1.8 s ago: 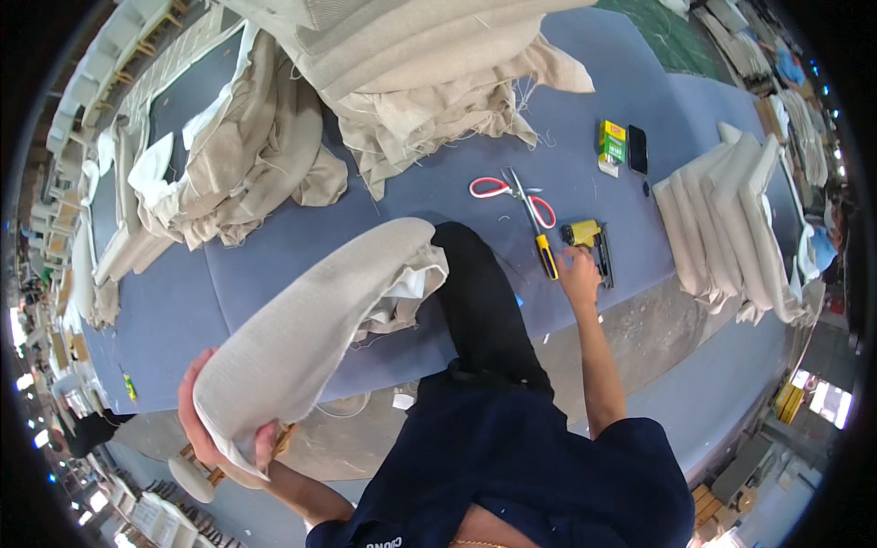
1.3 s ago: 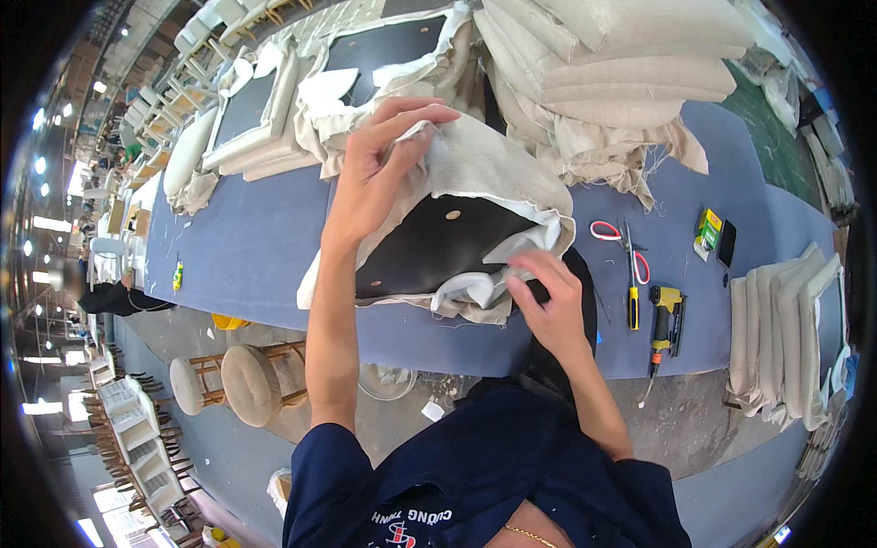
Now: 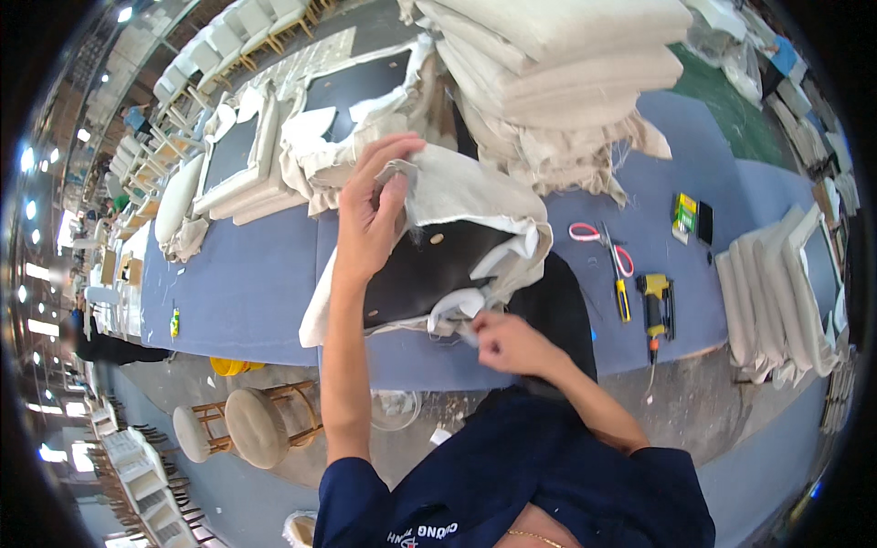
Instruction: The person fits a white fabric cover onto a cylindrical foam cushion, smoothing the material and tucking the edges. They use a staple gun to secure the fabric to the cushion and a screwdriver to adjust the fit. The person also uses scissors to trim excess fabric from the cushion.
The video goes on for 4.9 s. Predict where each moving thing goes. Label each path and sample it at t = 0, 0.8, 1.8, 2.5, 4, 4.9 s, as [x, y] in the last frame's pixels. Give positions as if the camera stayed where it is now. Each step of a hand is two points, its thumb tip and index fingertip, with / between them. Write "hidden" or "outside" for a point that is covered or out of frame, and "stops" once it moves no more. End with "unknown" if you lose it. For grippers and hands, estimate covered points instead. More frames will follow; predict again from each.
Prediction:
fabric-covered seat cushion: [436, 247] [442, 258] [454, 221] [444, 253] [477, 290] [482, 315]
thin metal tucking tool: [592, 301] [592, 301] [588, 293] [500, 214] hidden hidden
small white padding piece: [469, 330] [444, 221] hidden hidden hidden hidden
left hand: [406, 184]/[423, 154] [436, 184]/[424, 175] [439, 187]/[444, 161] [434, 199]/[437, 178] [439, 349]/[458, 269] [494, 399]/[482, 319]
right hand: [484, 354]/[492, 351] [482, 241]/[478, 219] [594, 304]/[594, 291] [507, 241]/[505, 253] [476, 348]/[483, 342] [524, 396]/[524, 374]

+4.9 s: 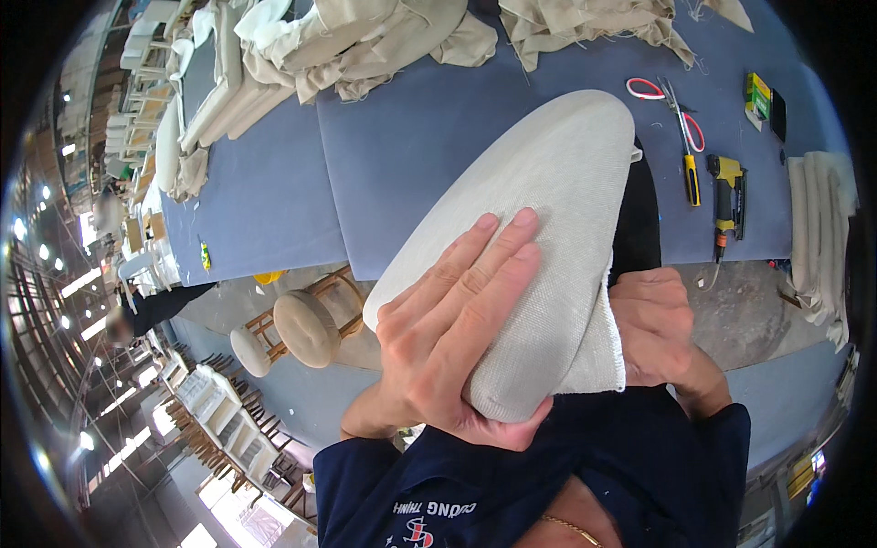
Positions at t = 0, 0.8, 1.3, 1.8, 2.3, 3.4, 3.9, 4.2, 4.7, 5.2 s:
fabric-covered seat cushion: [528, 240] [434, 273] [417, 285] [410, 285] [429, 197] [375, 150] [427, 136] [469, 102] [536, 158] [562, 158]
thin metal tucking tool: hidden hidden hidden hidden [425, 290] [572, 85] [511, 161] [478, 203] [467, 45] [459, 88]
left hand: [543, 377]/[527, 250] [456, 374]/[398, 267] [438, 406]/[372, 301] [416, 379]/[368, 332] [307, 328]/[301, 251] [298, 91]/[253, 75] [284, 108]/[244, 85] [323, 27]/[279, 15] [334, 116]/[341, 78] [447, 105]/[396, 62]
right hand: [585, 345]/[587, 320] [508, 343]/[524, 307] [548, 349]/[509, 323] [504, 338]/[511, 305] [454, 300]/[479, 282] [558, 86]/[559, 62] [494, 80]/[486, 75] [477, 220]/[483, 222] [469, 94]/[436, 20] [417, 155]/[403, 127]

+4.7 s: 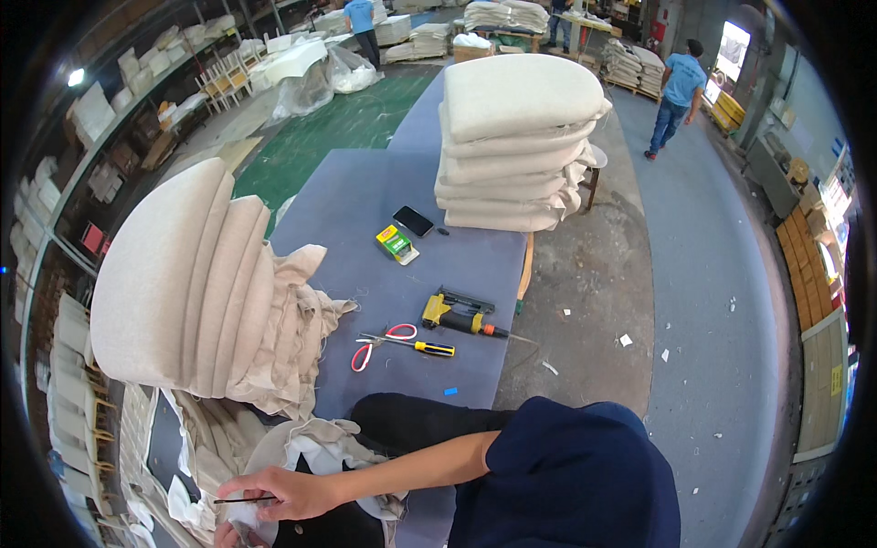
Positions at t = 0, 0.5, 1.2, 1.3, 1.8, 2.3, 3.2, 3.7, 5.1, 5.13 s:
fabric-covered seat cushion: [315, 496] [312, 490] [314, 490] [306, 509] [289, 534] outside outside outside outside outside
thin metal tucking tool: [244, 500] [267, 504] [262, 500] [265, 502] [282, 514] [289, 503] hidden hidden hidden hidden
left hand: [248, 540]/[236, 527] [265, 515]/[241, 514] [270, 534]/[257, 526] [266, 543]/[246, 532] [260, 538]/[244, 534] [277, 539]/[259, 538] [309, 538]/[291, 540] outside [362, 541]/[313, 528] [362, 541]/[311, 528]
right hand: [256, 512]/[233, 499] [279, 534]/[269, 529] [279, 519]/[277, 503] [279, 524]/[267, 501] [293, 510]/[290, 504] [289, 505]/[290, 500] [308, 478]/[305, 477] [327, 477]/[325, 473] [363, 424]/[370, 411] [363, 425]/[369, 411]

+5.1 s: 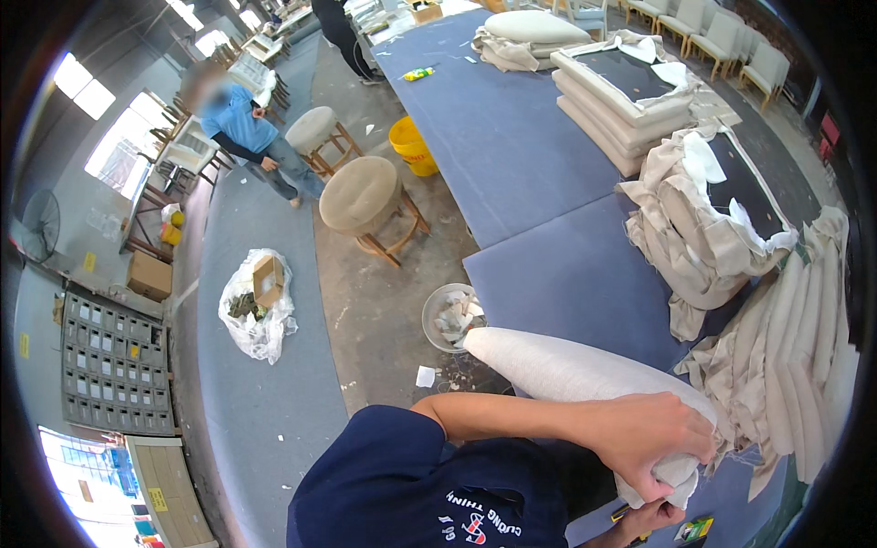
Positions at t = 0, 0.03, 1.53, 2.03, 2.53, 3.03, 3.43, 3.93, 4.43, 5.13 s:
fabric-covered seat cushion: [596, 390] [597, 391] [629, 395] [639, 392] [648, 391] [667, 408] [672, 411] [681, 409] [676, 390] [644, 388]
left hand: [653, 488]/[698, 457] [653, 488]/[699, 457] [678, 482]/[697, 464] [677, 474]/[698, 461] [671, 479]/[694, 465] [668, 505]/[692, 486] [670, 511]/[694, 492] [668, 507]/[689, 490] [670, 493]/[683, 478] [652, 476]/[669, 459]
right hand: [672, 481]/[669, 485] [672, 481]/[670, 484] [674, 477]/[665, 486] [666, 472]/[668, 472] [663, 473]/[663, 473] [649, 490]/[657, 490] [648, 498]/[656, 496] [643, 491]/[654, 497] [655, 473]/[663, 479] [648, 458]/[653, 463]

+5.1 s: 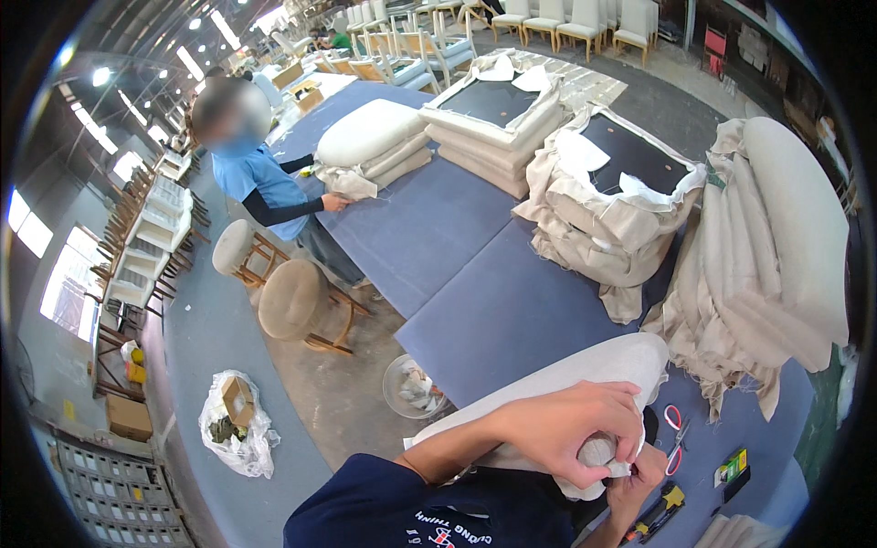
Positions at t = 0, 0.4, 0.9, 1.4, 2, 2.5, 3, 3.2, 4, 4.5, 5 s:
fabric-covered seat cushion: [555, 404] [592, 415] [572, 432] [574, 423] [569, 419] [557, 415] [542, 418] [549, 411] [576, 418] [575, 414] [580, 407]
left hand: [598, 476]/[609, 455] [609, 516]/[625, 498] [524, 206]/[519, 198] [488, 205]/[482, 188] [534, 360]/[527, 343] [575, 463]/[600, 389] [597, 451]/[616, 413] [596, 451]/[616, 416] [574, 483]/[604, 410] [588, 486]/[607, 426] [595, 488]/[617, 431]
right hand: [603, 455]/[618, 454] [610, 485]/[623, 485] [621, 483]/[628, 479] [623, 479]/[635, 479] [634, 460]/[645, 460] [626, 437]/[630, 433] [617, 437]/[617, 432] [618, 440]/[623, 444] [601, 485]/[615, 471] [599, 497]/[622, 489] [606, 494]/[620, 491]

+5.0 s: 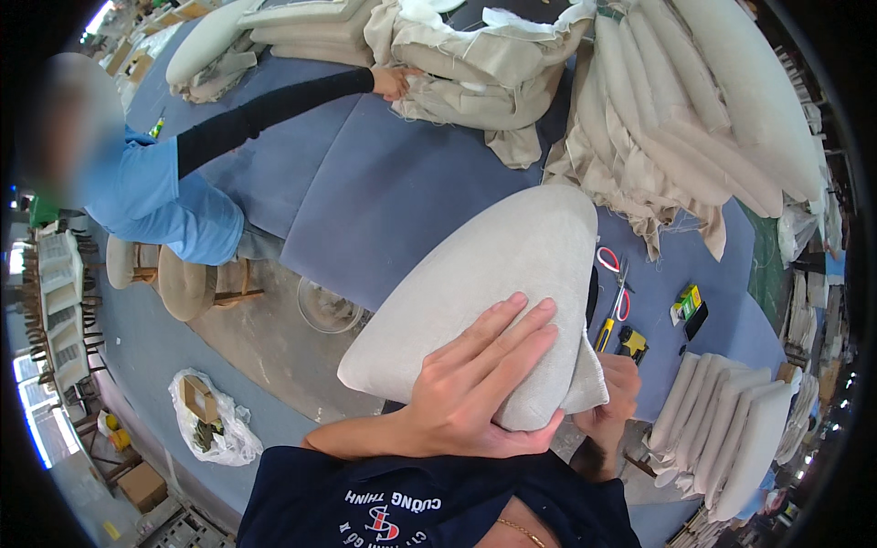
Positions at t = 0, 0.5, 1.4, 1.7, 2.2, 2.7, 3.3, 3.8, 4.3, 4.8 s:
fabric-covered seat cushion: [486, 301] [493, 316] [442, 301] [475, 302] [491, 315] [513, 316] [501, 328] [442, 320] [426, 332] [448, 306]
left hand: [543, 401]/[548, 327] [392, 102]/[387, 82] [508, 407]/[542, 360] [506, 391]/[534, 313] [514, 408]/[547, 312] [533, 419]/[564, 336] [534, 429]/[568, 355] [539, 387]/[558, 305] [528, 392]/[545, 315] [457, 354]/[422, 292]
right hand: [561, 388]/[577, 382] [569, 386]/[582, 386] [537, 372]/[549, 375] [539, 370]/[549, 366] [547, 392]/[560, 377] [561, 395]/[573, 372] [568, 413]/[579, 401] [568, 360]/[572, 340] [557, 354]/[560, 345] [541, 322]/[556, 329]

